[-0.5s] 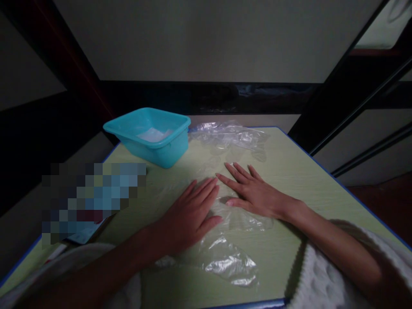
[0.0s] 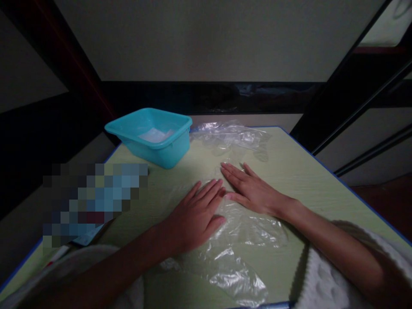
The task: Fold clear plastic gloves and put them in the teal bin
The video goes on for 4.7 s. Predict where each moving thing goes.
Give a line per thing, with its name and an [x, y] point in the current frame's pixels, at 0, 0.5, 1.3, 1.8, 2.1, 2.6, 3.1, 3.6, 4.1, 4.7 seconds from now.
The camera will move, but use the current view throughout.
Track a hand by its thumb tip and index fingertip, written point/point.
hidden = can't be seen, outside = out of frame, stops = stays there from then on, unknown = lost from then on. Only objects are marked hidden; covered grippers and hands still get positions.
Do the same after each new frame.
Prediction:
clear plastic glove: [220, 227] [221, 223] [218, 223] [221, 223] [220, 223] [219, 225] [218, 224] [221, 216] stops
left hand: [223, 219]/[226, 195] [215, 220]/[215, 188] [217, 211]/[214, 184] [225, 211]/[220, 182] [226, 209]/[220, 180] [224, 210]/[219, 181] [215, 213]/[212, 183] [214, 212]/[212, 183] [214, 213]/[213, 185] [214, 210]/[213, 185]
right hand: [221, 199]/[217, 171] [223, 195]/[221, 169] [218, 197]/[214, 168] [221, 191]/[218, 165] [221, 196]/[216, 169] [222, 192]/[218, 167] [224, 187]/[220, 164] [234, 170]/[231, 158] [231, 174]/[227, 161] [233, 173]/[228, 161]

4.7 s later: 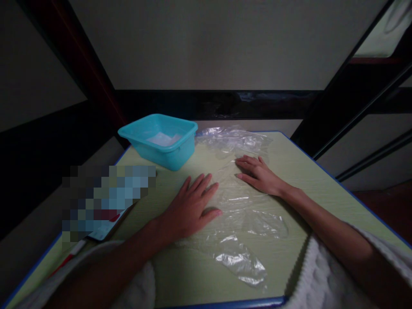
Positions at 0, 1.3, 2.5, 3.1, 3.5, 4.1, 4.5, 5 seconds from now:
left hand: [219, 210]/[218, 187] [215, 210]/[218, 187] [210, 201]/[208, 180] [227, 226]/[228, 213] [228, 230]/[231, 202] [219, 215]/[221, 190] [216, 210]/[215, 184] [214, 203]/[211, 184]
right hand: [237, 175]/[232, 164] [251, 174]/[249, 178] [245, 176]/[236, 173] [229, 208]/[211, 193] [225, 207]/[220, 181] [240, 182]/[234, 168] [230, 203]/[219, 187] [244, 175]/[238, 170]

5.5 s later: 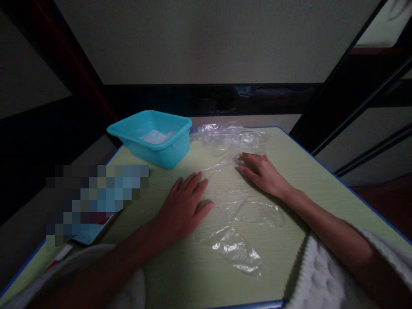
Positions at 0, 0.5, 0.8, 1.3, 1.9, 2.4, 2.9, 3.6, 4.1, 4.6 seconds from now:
clear plastic glove: [222, 208] [223, 209] [223, 209] [223, 208] [224, 206] [223, 210] [222, 210] [222, 209] [222, 199] [219, 194]
left hand: [209, 203]/[208, 184] [210, 202]/[209, 185] [210, 202]/[209, 185] [210, 203]/[209, 185] [209, 201]/[209, 185] [208, 201]/[208, 184] [207, 198]/[206, 184] [209, 199]/[211, 187] [211, 206]/[213, 187] [201, 184]/[207, 179]
right hand: [241, 167]/[236, 162] [237, 167]/[233, 161] [236, 171]/[233, 162] [236, 171]/[234, 157] [242, 161]/[236, 149] [239, 170]/[244, 167] [240, 173]/[235, 175] [240, 166]/[234, 166] [240, 172]/[232, 168] [239, 267]/[245, 248]

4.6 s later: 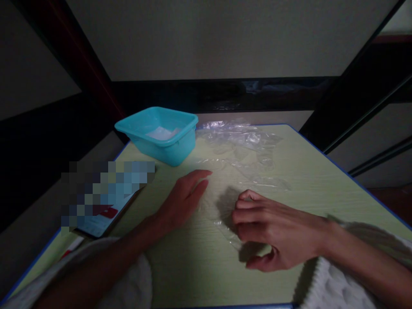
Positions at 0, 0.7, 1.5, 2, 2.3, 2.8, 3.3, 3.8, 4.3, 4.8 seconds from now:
clear plastic glove: [225, 192] [228, 188] [230, 186] [228, 184] [228, 184] [226, 183] [225, 185] [225, 185] [226, 187] [229, 186]
left hand: [207, 181]/[213, 176] [211, 191]/[216, 191] [209, 191]/[213, 185] [202, 192]/[203, 182] [199, 186]/[200, 187] [201, 182]/[203, 185] [201, 200]/[204, 194] [205, 208]/[208, 198] [209, 204]/[212, 196] [225, 226]/[227, 182]
right hand: [246, 267]/[252, 248] [248, 202]/[244, 209] [244, 180]/[241, 172] [247, 178]/[245, 169] [248, 175]/[246, 167] [239, 192]/[235, 167] [238, 190]/[235, 174] [237, 190]/[234, 176] [238, 185]/[238, 178] [237, 184]/[236, 172]

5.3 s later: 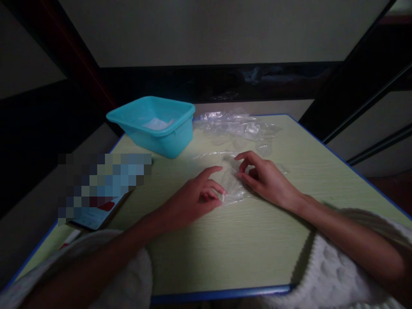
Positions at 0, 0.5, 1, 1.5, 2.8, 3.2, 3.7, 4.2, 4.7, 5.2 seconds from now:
left hand: [222, 203]/[224, 170] [208, 193]/[213, 169] [201, 196]/[206, 179] [196, 192]/[200, 180] [194, 191]/[202, 178] [191, 192]/[201, 178] [182, 192]/[195, 179] [230, 235]/[229, 188] [232, 236]/[228, 189] [230, 230]/[232, 190]
right hand: [239, 174]/[235, 162] [244, 174]/[236, 161] [247, 175]/[238, 161] [247, 174]/[239, 161] [237, 256]/[214, 199] [238, 262]/[212, 202] [238, 264]/[212, 203] [233, 246]/[220, 187] [244, 232]/[231, 180] [255, 167]/[250, 158]

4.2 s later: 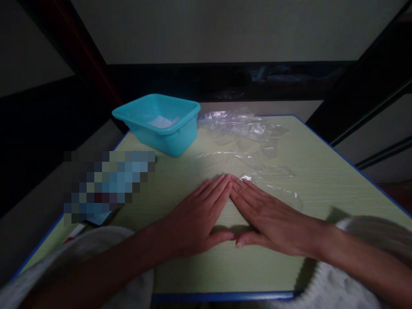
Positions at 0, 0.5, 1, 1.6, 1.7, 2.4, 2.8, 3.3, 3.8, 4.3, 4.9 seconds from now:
clear plastic glove: [233, 175] [233, 175] [240, 178] [240, 190] [238, 191] [235, 191] [234, 191] [233, 190] stops
left hand: [232, 236]/[233, 189] [234, 237]/[232, 190] [233, 231]/[235, 191] [231, 212]/[231, 186] [221, 194]/[223, 176] [217, 191]/[220, 170] [219, 189]/[222, 168] [220, 186]/[224, 167] [220, 184]/[225, 166] [219, 183]/[224, 166] [214, 180]/[224, 161]
right hand: [235, 248]/[224, 187] [247, 234]/[235, 180] [260, 168]/[255, 159] [260, 171]/[256, 173] [260, 170]/[257, 174] [238, 188]/[230, 167] [237, 192]/[227, 165] [231, 191]/[225, 166] [232, 187]/[225, 166] [245, 180]/[238, 164] [260, 159]/[250, 161]

